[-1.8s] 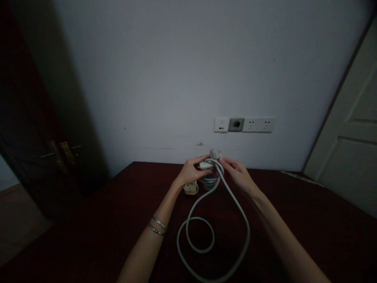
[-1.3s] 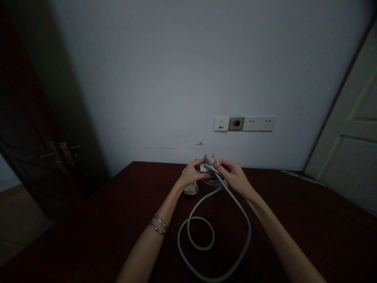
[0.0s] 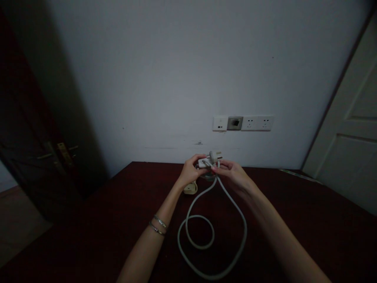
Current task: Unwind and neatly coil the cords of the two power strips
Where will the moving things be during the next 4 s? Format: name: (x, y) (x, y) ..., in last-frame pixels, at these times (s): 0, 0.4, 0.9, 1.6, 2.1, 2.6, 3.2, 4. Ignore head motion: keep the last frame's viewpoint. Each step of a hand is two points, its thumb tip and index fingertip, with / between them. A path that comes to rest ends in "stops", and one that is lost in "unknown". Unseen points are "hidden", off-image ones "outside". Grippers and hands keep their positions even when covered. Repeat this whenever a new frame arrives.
white power strip with blue sockets and cord: (207, 171) (209, 176) (205, 188) (202, 192) (192, 199) (189, 195) (193, 182) (186, 181)
left hand: (209, 171)/(207, 158) (211, 171)/(207, 158) (210, 174)/(210, 162) (206, 180)/(210, 167) (198, 183)/(204, 173) (192, 176)/(198, 165) (192, 160)/(191, 152) (189, 167)/(190, 157)
right hand: (211, 169)/(210, 164) (216, 162)/(218, 157) (221, 157)/(228, 151) (326, 67)/(334, 65) unknown

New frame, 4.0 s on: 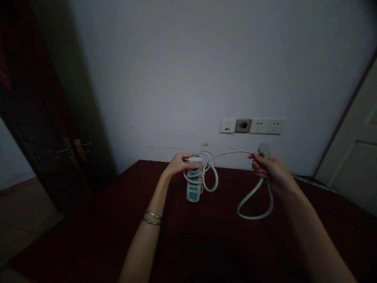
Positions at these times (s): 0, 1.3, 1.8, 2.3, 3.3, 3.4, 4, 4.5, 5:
white power strip with blue sockets and cord: (194, 181) (179, 195) (183, 193) (190, 185) (207, 181) (210, 179) (217, 179) (230, 188) (232, 197)
left hand: (197, 167)/(198, 157) (186, 179)/(195, 170) (181, 172)/(188, 161) (181, 157)/(187, 150) (201, 158)/(201, 152) (203, 156)/(202, 152) (200, 154)/(193, 147) (199, 157)/(203, 149) (205, 158)/(205, 157)

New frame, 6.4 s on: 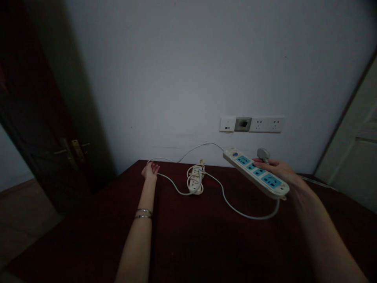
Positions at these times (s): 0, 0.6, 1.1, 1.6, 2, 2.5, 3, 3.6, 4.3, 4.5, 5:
white power strip with blue sockets and cord: (255, 172) (245, 167) (228, 170) (225, 232) (220, 246) (218, 251) (218, 254) (219, 254) (217, 251) (219, 247) (219, 245)
left hand: (153, 163)/(152, 162) (177, 156)/(176, 153) (218, 159)/(220, 162) (220, 208)/(220, 212) (217, 225)/(215, 228) (216, 231)/(206, 234) (193, 217)/(188, 205) (185, 218)/(186, 220) (191, 193)/(190, 197) (173, 211)/(174, 215) (200, 179)/(205, 174)
right hand: (253, 165)/(252, 162) (245, 159)/(245, 157) (230, 161)/(228, 159) (238, 158)/(236, 159) (236, 160)/(234, 161) (236, 159)/(231, 158) (229, 172)/(227, 174) (190, 195)/(185, 195) (219, 180)/(217, 183) (251, 178)/(252, 184) (251, 152)/(250, 159)

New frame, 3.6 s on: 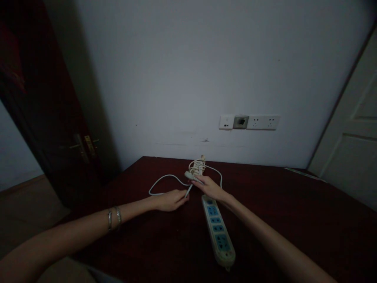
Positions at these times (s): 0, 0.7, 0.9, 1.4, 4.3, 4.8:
left hand: (189, 201)/(189, 203) (194, 181)/(192, 184) (178, 195)/(179, 200) (202, 169)/(206, 165) (191, 152)/(182, 157) (215, 144)/(213, 149)
right hand: (193, 181)/(188, 182) (218, 169)/(216, 173) (247, 168)/(249, 174) (246, 144)/(246, 150) unknown

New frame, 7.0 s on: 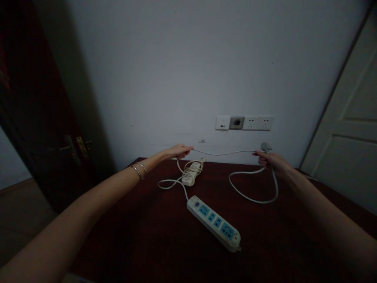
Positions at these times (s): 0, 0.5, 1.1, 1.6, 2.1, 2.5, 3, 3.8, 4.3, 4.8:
white power strip with blue sockets and cord: (213, 222) (213, 221) (214, 219) (214, 216) (212, 209) (212, 207) (213, 214) (214, 213) stops
left hand: (193, 149)/(187, 155) (179, 161)/(179, 163) (224, 159)/(229, 154) (209, 144)/(214, 148) (210, 149)/(213, 156) (213, 155)/(218, 150) (218, 167)/(218, 170) (199, 157)/(197, 163) (209, 170)/(213, 174) (211, 166)/(212, 154)
right hand: (255, 153)/(256, 154) (250, 146)/(246, 149) (243, 117)/(233, 124) (232, 137)/(217, 143) (224, 146)/(223, 151) (228, 144)/(226, 154) (288, 128)/(284, 137) (232, 143)/(226, 145) (219, 155)/(214, 158) (215, 161)/(211, 168)

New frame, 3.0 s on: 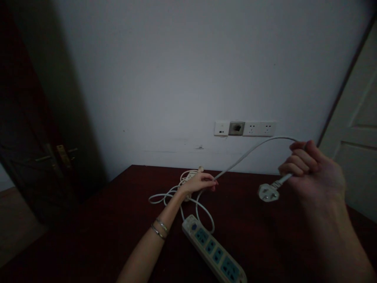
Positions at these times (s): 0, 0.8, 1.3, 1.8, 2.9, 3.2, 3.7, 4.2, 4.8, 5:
left hand: (218, 183)/(218, 185) (196, 170)/(194, 176) (208, 188)/(212, 193) (210, 185)/(211, 168) (206, 163)/(208, 161) (205, 156)/(209, 165) (200, 155)/(203, 164) (203, 156)/(199, 165) (215, 178)/(217, 181) (215, 183)/(215, 191)
right hand: (306, 143)/(301, 153) (234, 157)/(227, 159) (219, 170)/(213, 173) (215, 178)/(210, 186) (212, 172)/(210, 182) (217, 164)/(215, 174) (222, 162)/(221, 168) (220, 166)/(216, 167) (237, 156)/(238, 157) (251, 154)/(256, 154)

